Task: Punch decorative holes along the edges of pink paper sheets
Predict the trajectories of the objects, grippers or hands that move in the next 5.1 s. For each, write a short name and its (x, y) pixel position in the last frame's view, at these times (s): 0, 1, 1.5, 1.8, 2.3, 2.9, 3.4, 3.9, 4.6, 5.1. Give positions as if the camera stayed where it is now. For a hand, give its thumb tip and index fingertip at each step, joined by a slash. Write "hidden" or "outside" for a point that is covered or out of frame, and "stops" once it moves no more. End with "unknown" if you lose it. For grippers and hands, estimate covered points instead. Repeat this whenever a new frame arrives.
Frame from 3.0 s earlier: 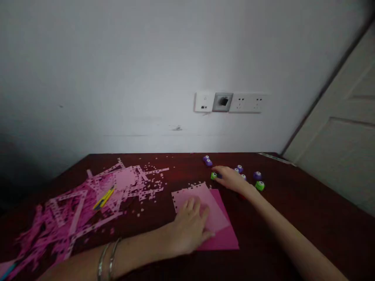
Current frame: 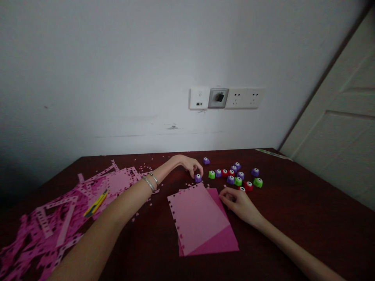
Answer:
light pink paper sheet with punched edges: (197, 216) (198, 214) (197, 214) (189, 210) (189, 210) (188, 209) (188, 207) (186, 206) stops
left hand: (192, 178)/(201, 178) (183, 205)/(180, 192) (178, 196)/(177, 195) (176, 190)/(177, 189) (176, 188)/(178, 188) (176, 187)/(178, 186) stops
right hand: (221, 197)/(220, 201) (215, 204)/(218, 203) (215, 201)/(218, 203) (212, 186)/(214, 192) (205, 186)/(210, 193) stops

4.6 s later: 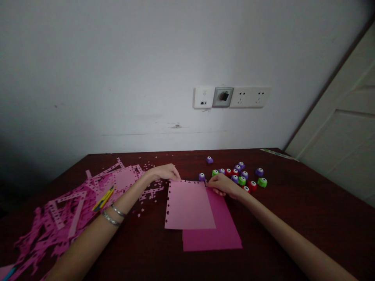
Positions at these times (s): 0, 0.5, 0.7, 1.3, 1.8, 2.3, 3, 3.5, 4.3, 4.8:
left hand: (179, 183)/(180, 182) (179, 182)/(180, 182) (179, 182)/(181, 182) (179, 181)/(181, 181) (181, 174)/(181, 174) (201, 211)/(190, 183) (199, 212)/(189, 182) (198, 210)/(189, 182) (198, 211)/(188, 182) (201, 172)/(193, 178)
right hand: (208, 185)/(214, 192) (208, 184)/(215, 192) (207, 185)/(214, 192) (208, 185)/(215, 192) (209, 188)/(211, 190) (209, 185)/(213, 189) (209, 185)/(212, 188) (205, 177)/(206, 174) (204, 182)/(200, 176) (201, 173)/(211, 177)

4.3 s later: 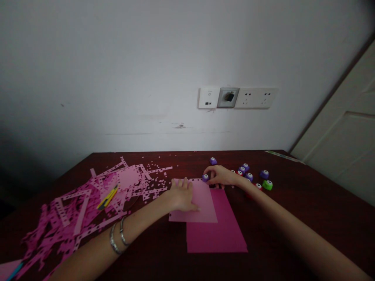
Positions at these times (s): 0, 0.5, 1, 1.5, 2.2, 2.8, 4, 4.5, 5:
light pink paper sheet with punched edges: (193, 201) (192, 200) (192, 200) (192, 200) (192, 201) (193, 201) (195, 206) (201, 212) (201, 212)
purple craft punch: (206, 177) (205, 178) (206, 179) (205, 179) (205, 177) (214, 176) hidden (231, 188) (231, 188)
left hand: (202, 212)/(191, 183) (205, 173)/(197, 179) (210, 180)/(200, 181) (211, 180)/(201, 182) (190, 187)/(191, 179) (188, 188)/(187, 182) (189, 181)/(190, 183) (195, 182)/(195, 181) (190, 177)/(191, 178)
right hand: (208, 183)/(204, 177) (205, 174)/(215, 178) (207, 178)/(213, 182) (207, 179)/(211, 183) (208, 181)/(204, 173) (215, 178)/(213, 176) (223, 185)/(219, 186) (212, 163)/(216, 163) (211, 165)/(211, 163)

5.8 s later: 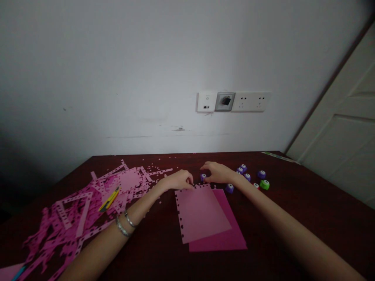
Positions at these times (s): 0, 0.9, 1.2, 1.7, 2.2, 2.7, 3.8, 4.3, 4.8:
light pink paper sheet with punched edges: (201, 212) (205, 215) (204, 209) (214, 216) (217, 209) (219, 207) (219, 203) stops
left hand: (194, 190)/(193, 187) (196, 191)/(193, 191) (192, 193)/(188, 194) (194, 187)/(193, 188) (195, 186)/(194, 188) (196, 185)/(195, 187) (196, 182)/(196, 185) stops
right hand: (206, 179)/(201, 172) (219, 190)/(214, 185) (214, 187)/(212, 189) (213, 191)/(212, 194) (214, 188)/(211, 188) (215, 182)/(210, 185) (217, 179)/(212, 180) stops

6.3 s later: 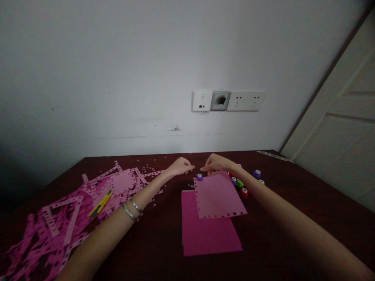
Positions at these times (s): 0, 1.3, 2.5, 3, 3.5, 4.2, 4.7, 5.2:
light pink paper sheet with punched edges: (219, 196) (219, 196) (214, 198) (213, 217) stops
purple craft punch: hidden hidden hidden (226, 191) (227, 191) (234, 188) (239, 189) hidden
purple craft punch: (199, 177) (199, 178) (199, 178) (199, 178) (199, 178) (217, 179) (226, 182) (226, 182)
left hand: (196, 167)/(191, 172) (203, 177)/(195, 179) (190, 182)/(187, 186) (187, 184)/(184, 188) (196, 180)/(193, 172) (218, 182)/(215, 181) (216, 190)/(216, 187) (188, 185)/(186, 185)
right hand: (200, 170)/(207, 175) (202, 178)/(205, 178) (230, 200)/(232, 193) (230, 221)/(232, 208) (230, 193)/(226, 186) (239, 188)/(231, 185) (236, 194)/(230, 188) (220, 209)/(210, 189)

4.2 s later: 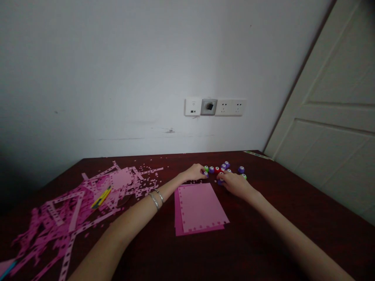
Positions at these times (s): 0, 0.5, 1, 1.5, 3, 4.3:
light pink paper sheet with punched edges: (200, 206) (200, 206) (201, 206) (201, 204) (194, 159) (196, 205)
left hand: (207, 178)/(205, 177) (205, 183)/(205, 182) (180, 179)/(178, 179) (177, 178)/(176, 179) (179, 178)/(178, 181) (179, 185)/(181, 181)
right hand: (224, 181)/(218, 179) (221, 185)/(217, 181) (207, 199)/(200, 183) (209, 196)/(202, 182) (206, 168)/(207, 169) (212, 213)/(213, 209)

